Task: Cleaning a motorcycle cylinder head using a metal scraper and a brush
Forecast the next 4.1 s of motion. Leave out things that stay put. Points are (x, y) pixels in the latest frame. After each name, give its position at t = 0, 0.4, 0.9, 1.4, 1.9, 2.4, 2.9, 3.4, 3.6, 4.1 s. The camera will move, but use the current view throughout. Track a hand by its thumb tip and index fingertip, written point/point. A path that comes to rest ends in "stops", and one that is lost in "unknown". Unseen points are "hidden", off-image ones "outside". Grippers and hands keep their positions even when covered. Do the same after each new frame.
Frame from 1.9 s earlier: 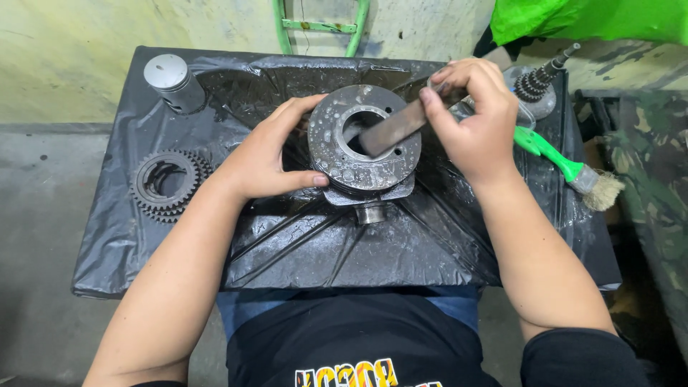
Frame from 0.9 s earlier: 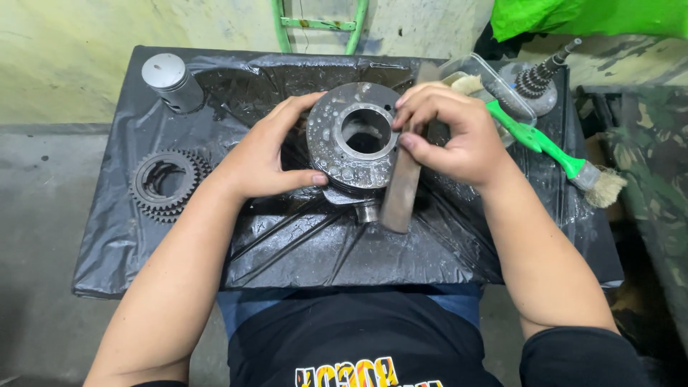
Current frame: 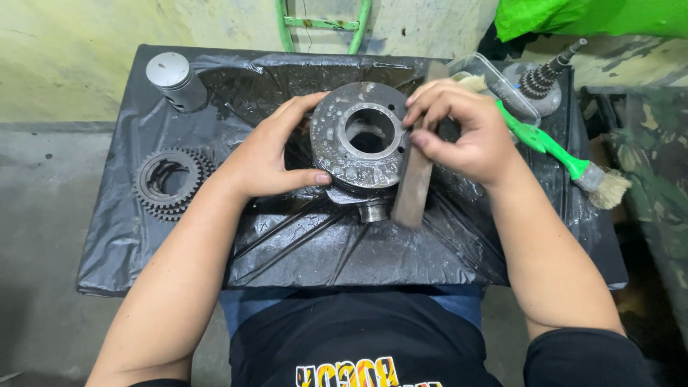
flat metal scraper bar: (420, 145) (411, 145) (409, 139) (415, 134) (432, 102) (441, 97) (442, 98) (432, 102) (417, 128) (428, 108)
right hand: (404, 131)/(427, 134) (396, 140)/(416, 138) (393, 135)/(412, 134) (401, 126)/(419, 128) (426, 87)/(443, 97) (434, 79)/(451, 89) (436, 78)/(452, 88) (422, 91)/(442, 103) (406, 117)/(427, 122) (417, 95)/(439, 106)

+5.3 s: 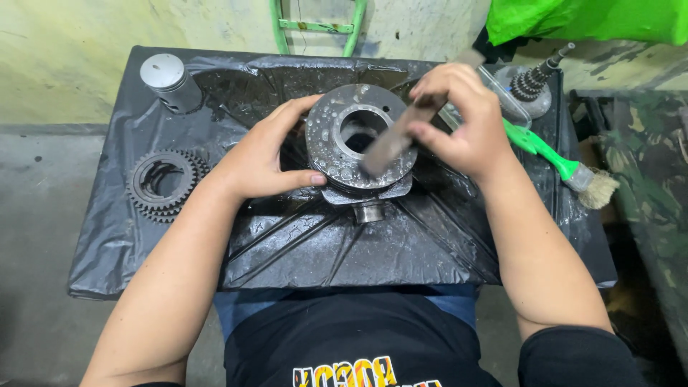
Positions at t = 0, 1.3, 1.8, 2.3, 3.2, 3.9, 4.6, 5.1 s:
flat metal scraper bar: (420, 114) (425, 105) (420, 115) (421, 113) (424, 111) (400, 126) (390, 108) (392, 83)
left hand: (324, 181)/(321, 98) (324, 181)/(321, 98) (324, 182)/(321, 97) (324, 180)/(320, 97) (325, 182)/(324, 100) (323, 182)/(322, 100) (320, 174)/(322, 101) (307, 154)/(319, 101)
right hand: (408, 128)/(418, 101) (419, 109)/(420, 94) (413, 122)/(415, 112) (409, 124)/(414, 108) (408, 119)/(417, 108) (374, 154)/(382, 124) (366, 127)/(374, 100) (364, 94)/(378, 77)

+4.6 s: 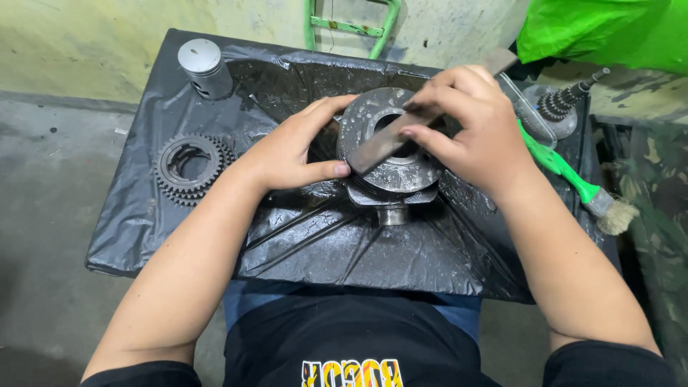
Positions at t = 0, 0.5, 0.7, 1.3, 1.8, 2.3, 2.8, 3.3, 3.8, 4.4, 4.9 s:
flat metal scraper bar: (429, 112) (432, 88) (432, 84) (437, 78) (411, 89) (408, 78) (387, 99) (383, 98) (399, 88) (374, 101) (377, 110)
left hand: (351, 171)/(359, 99) (342, 150)/(355, 98) (325, 114)/(355, 98) (331, 117)/(350, 99) (325, 113)/(351, 96) (308, 99)/(334, 78) (292, 96)/(330, 77) (298, 96)/(330, 76) (299, 96)/(331, 76) (304, 97)/(334, 81) (307, 99)/(336, 82)
right hand: (403, 129)/(413, 103) (402, 96)/(417, 81) (405, 92)/(421, 76) (408, 83)/(426, 67) (390, 95)/(403, 77) (387, 87)/(398, 63) (362, 118)/(367, 95) (363, 117)/(369, 87) (381, 102)/(389, 71) (360, 129)/(358, 93) (364, 139)/(362, 106)

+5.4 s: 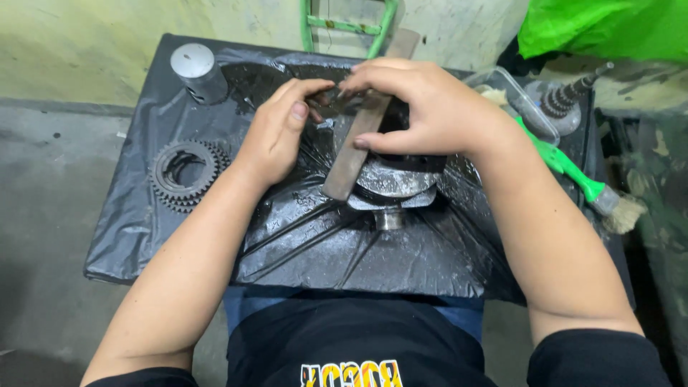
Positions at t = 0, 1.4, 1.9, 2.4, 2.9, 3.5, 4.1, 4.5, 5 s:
flat metal scraper bar: (371, 115) (434, 81) (459, 110) (461, 96) (464, 96) (462, 94) (461, 96) (472, 101) (477, 100)
left hand: (301, 105)/(329, 86) (305, 105)/(331, 91) (309, 110)/(333, 92) (309, 106)/(332, 91) (311, 107)/(332, 92) (312, 110)/(331, 95) (316, 111)/(333, 97) (325, 115)/(333, 96) (324, 114)/(333, 93)
right hand: (357, 145)/(343, 91) (412, 84)/(425, 75) (448, 115)/(450, 102) (450, 100)/(455, 92) (453, 99)/(461, 92) (448, 102)/(447, 88) (453, 84)/(447, 90) (463, 88)/(456, 99) (467, 87)/(456, 98)

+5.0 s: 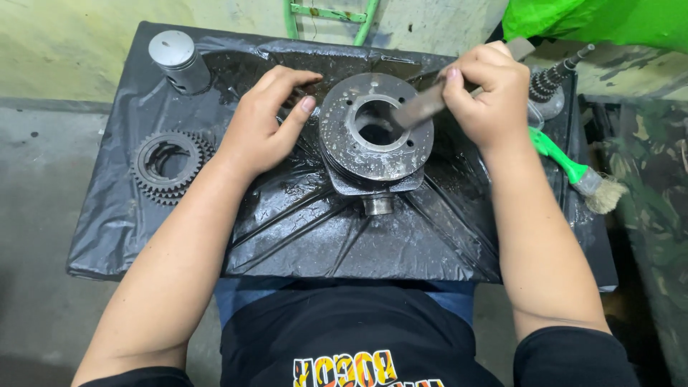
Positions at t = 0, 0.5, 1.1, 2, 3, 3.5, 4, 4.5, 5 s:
flat metal scraper bar: (462, 84) (459, 82) (454, 79) (455, 81) (458, 97) (444, 95) (445, 96) (446, 98) (437, 105)
right hand: (452, 70)/(441, 82) (448, 70)/(437, 79) (448, 62)/(437, 73) (449, 67)/(435, 75) (454, 81)/(443, 94) (439, 80)/(452, 79) (435, 83)/(441, 65) (434, 83)/(446, 29) (425, 96)/(433, 33)

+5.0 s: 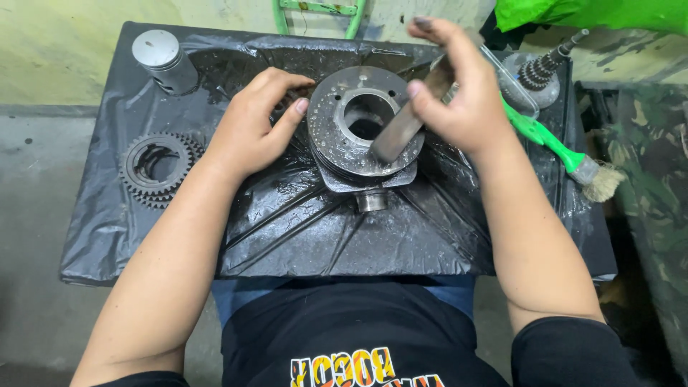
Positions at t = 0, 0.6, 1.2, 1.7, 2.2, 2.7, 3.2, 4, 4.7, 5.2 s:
flat metal scraper bar: (426, 97) (433, 91) (441, 85) (437, 85) (439, 84) (436, 85) (424, 98) (416, 117) (429, 100) (425, 108)
right hand: (414, 88)/(420, 22) (421, 78)/(418, 40) (430, 70)/(437, 35) (422, 73)/(418, 51) (424, 67)/(426, 30) (420, 73)/(429, 21) (409, 91)/(408, 32) (397, 115)/(390, 49) (411, 99)/(410, 34) (408, 102)/(400, 45)

